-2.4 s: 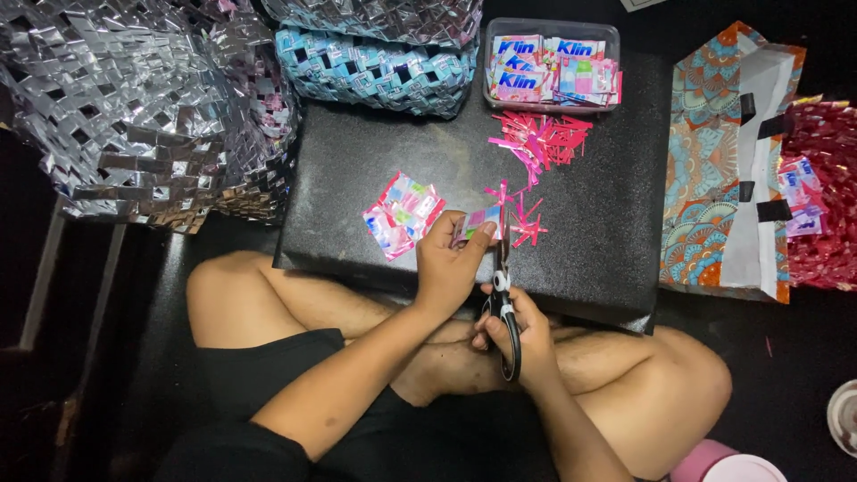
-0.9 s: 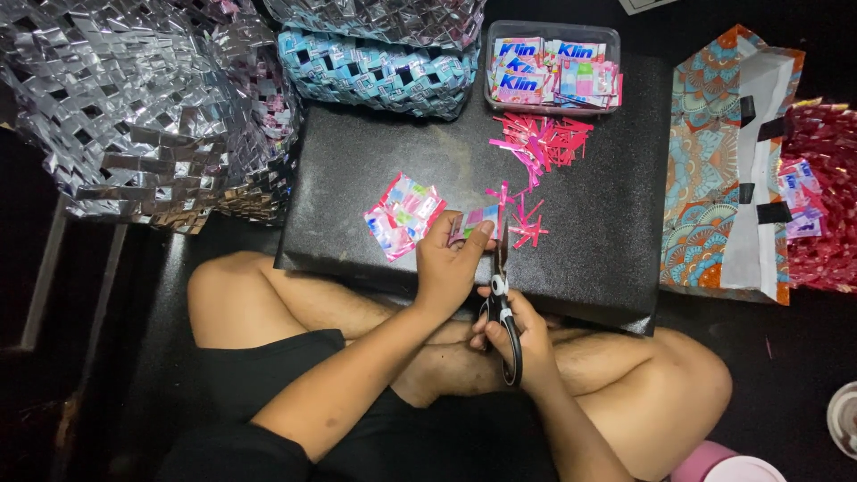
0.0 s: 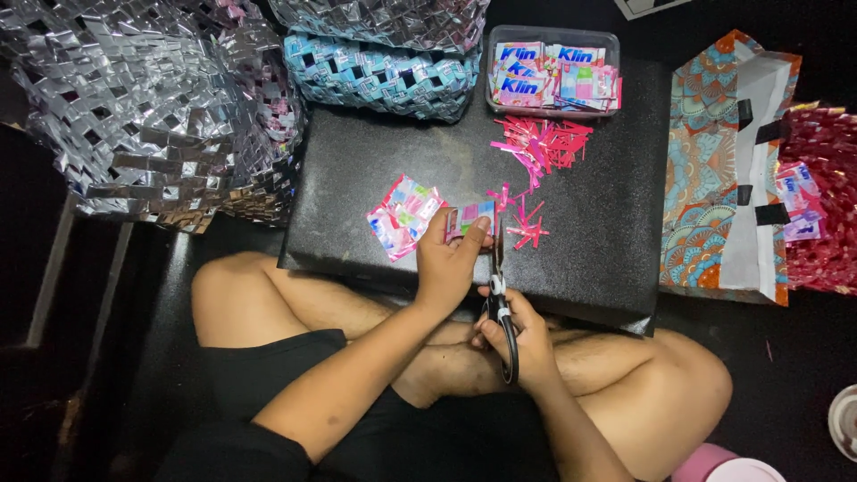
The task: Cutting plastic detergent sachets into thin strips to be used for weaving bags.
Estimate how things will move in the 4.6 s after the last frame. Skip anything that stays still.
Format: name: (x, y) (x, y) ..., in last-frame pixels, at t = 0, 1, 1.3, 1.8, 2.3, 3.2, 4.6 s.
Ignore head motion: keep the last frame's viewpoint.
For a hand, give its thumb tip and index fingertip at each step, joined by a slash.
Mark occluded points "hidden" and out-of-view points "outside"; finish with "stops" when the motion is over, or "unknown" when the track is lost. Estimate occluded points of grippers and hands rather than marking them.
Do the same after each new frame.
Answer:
black and white scissors: (499, 300) (496, 297) (496, 297) (509, 298) (518, 298) (509, 301) (508, 300)
pink detergent sachet piece: (473, 221) (480, 226) (476, 224) (483, 233) (485, 229) (486, 227) (489, 235)
left hand: (485, 219)/(477, 220) (488, 229)/(483, 231) (482, 224)/(480, 234) (499, 241)/(492, 245) (493, 235)/(498, 238) (495, 227)/(489, 235) (506, 231)/(489, 239)
right hand: (482, 322)/(482, 291) (476, 325)/(485, 291) (479, 325)/(486, 292) (488, 319)/(491, 288) (494, 326)/(500, 288) (491, 335)/(489, 298) (491, 330)/(486, 301)

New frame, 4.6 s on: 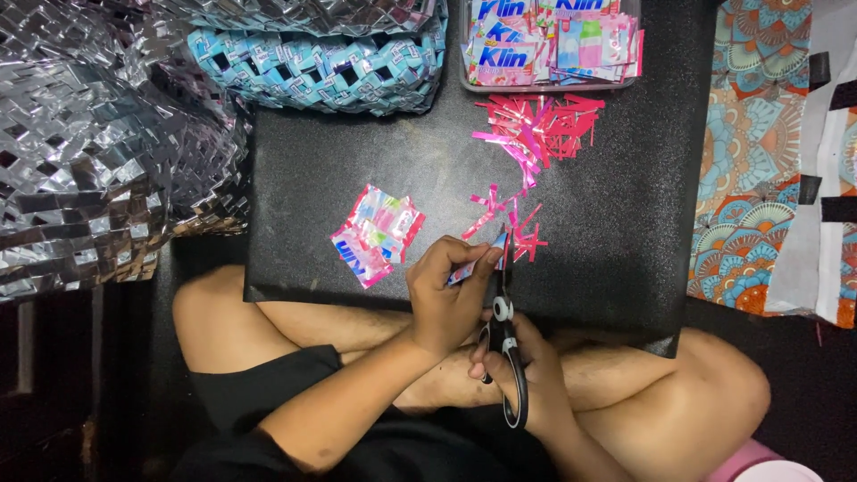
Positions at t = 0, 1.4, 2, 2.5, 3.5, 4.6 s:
black and white scissors: (503, 325) (525, 319) (585, 316) (587, 256) (606, 302) (606, 302)
pink detergent sachet piece: (477, 260) (486, 252) (436, 294) (450, 302) (480, 289) (525, 251)
left hand: (497, 254)/(477, 265) (497, 255)/(493, 232) (458, 296)/(473, 277) (456, 283)/(470, 275) (472, 277)/(489, 297) (376, 292)/(346, 233)
right hand: (486, 356)/(482, 317) (494, 348)/(508, 308) (553, 321)/(607, 302) (587, 283)/(620, 272) (493, 295)/(509, 266) (546, 277)/(557, 264)

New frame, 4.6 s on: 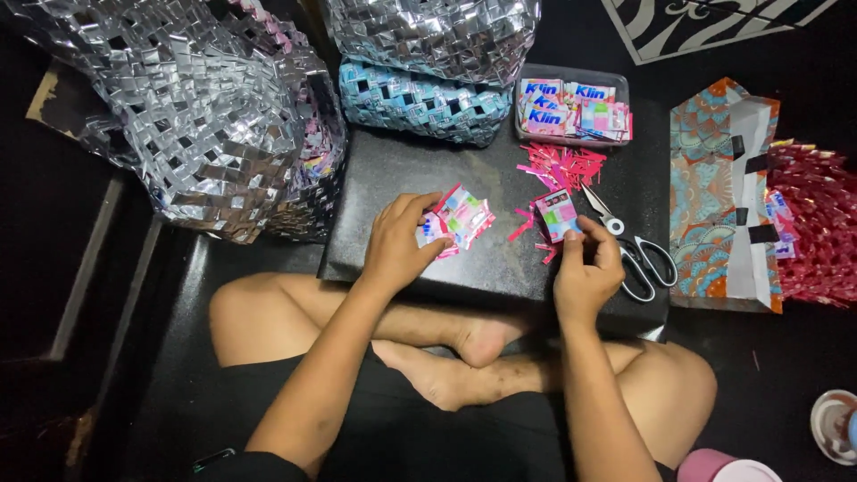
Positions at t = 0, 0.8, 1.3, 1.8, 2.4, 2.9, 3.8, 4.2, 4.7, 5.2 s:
black and white scissors: (623, 237) (623, 237) (623, 237) (623, 237) (623, 237) (623, 237) (613, 233) (605, 234) (558, 315) (547, 307)
pink detergent sachet piece: (558, 216) (503, 142) (573, 111) (594, 120) stops
pink detergent sachet piece: (462, 212) (462, 212) (462, 212) (462, 212) (460, 228) (476, 214) (499, 243) (512, 236) stops
left hand: (450, 247)/(440, 198) (446, 248)/(448, 218) (445, 250)/(448, 218) (442, 248)/(444, 219) (444, 246)/(449, 228) (447, 248)/(445, 228) (514, 255)/(502, 246) (532, 247)/(514, 237) stops
right hand: (569, 235)/(578, 224) (519, 162)/(529, 147) (599, 112)/(593, 95) (625, 118)/(619, 101) (469, 209)/(466, 194) (501, 201)/(503, 204) (624, 264)/(645, 233) (614, 272)/(629, 256) (550, 343)/(526, 305) (537, 331)/(518, 305)

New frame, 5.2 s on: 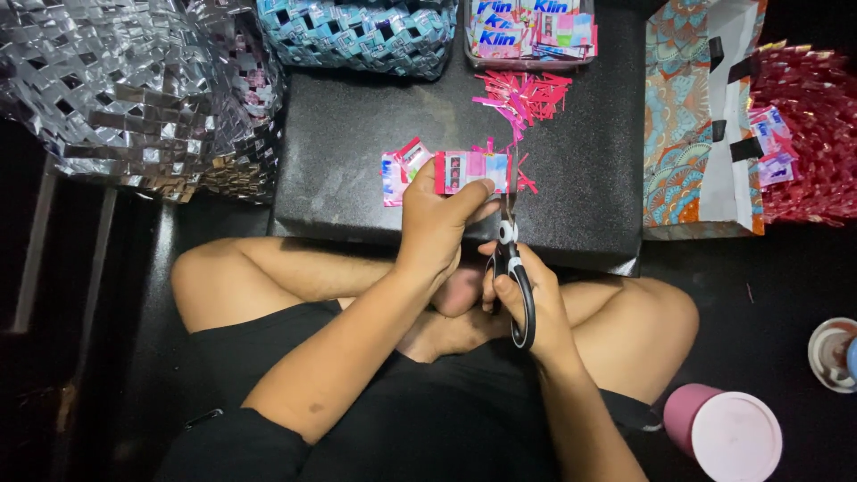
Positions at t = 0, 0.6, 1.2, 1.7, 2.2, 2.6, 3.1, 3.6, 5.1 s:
black and white scissors: (509, 249) (508, 246) (538, 246) (500, 259) (496, 257) (497, 255) (496, 255) (494, 256) (602, 188)
pink detergent sachet piece: (474, 171) (476, 171) (463, 167) (451, 168) (458, 179) (463, 182) (463, 182) (466, 183) (473, 201)
left hand: (490, 183)/(473, 168) (492, 183)/(475, 169) (464, 186)/(461, 174) (466, 182)/(457, 167) (476, 201)/(466, 170) (479, 202)/(474, 170) (479, 203)/(474, 172) (479, 204)/(475, 173) (469, 214)/(466, 204)
right hand: (497, 275)/(483, 250) (493, 267)/(481, 254) (522, 260)/(509, 245) (489, 284)/(474, 258) (487, 286)/(473, 263) (486, 279)/(473, 261) (485, 279)/(473, 264) (485, 279)/(474, 268) (491, 214)/(499, 193)

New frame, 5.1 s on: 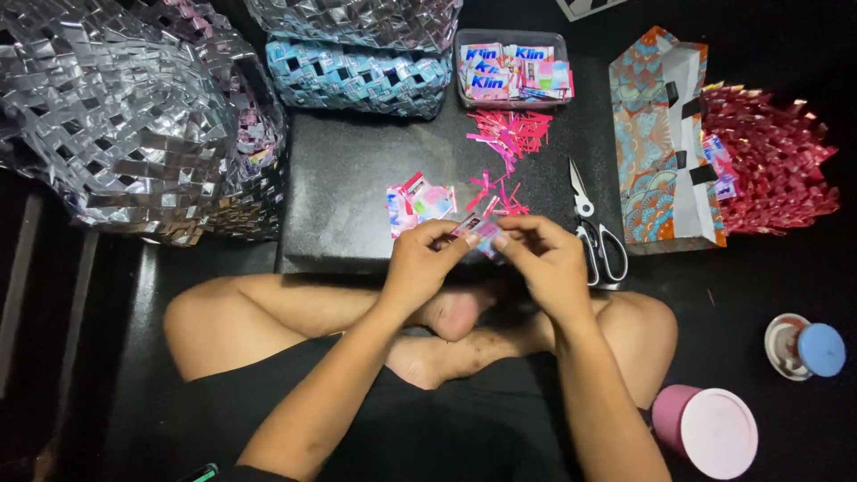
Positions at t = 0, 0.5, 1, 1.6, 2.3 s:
pink detergent sachet piece: (482, 233) (568, 64) (551, 89) (596, 83) (611, 41)
left hand: (474, 245)/(469, 235) (427, 206)/(403, 172) (426, 213)/(414, 182) (420, 210)/(418, 195) (424, 210)/(422, 180)
right hand: (494, 244)/(500, 224) (597, 59)/(596, 52) (478, 160)/(471, 147) (627, 79)/(641, 61) (632, 53)/(640, 44)

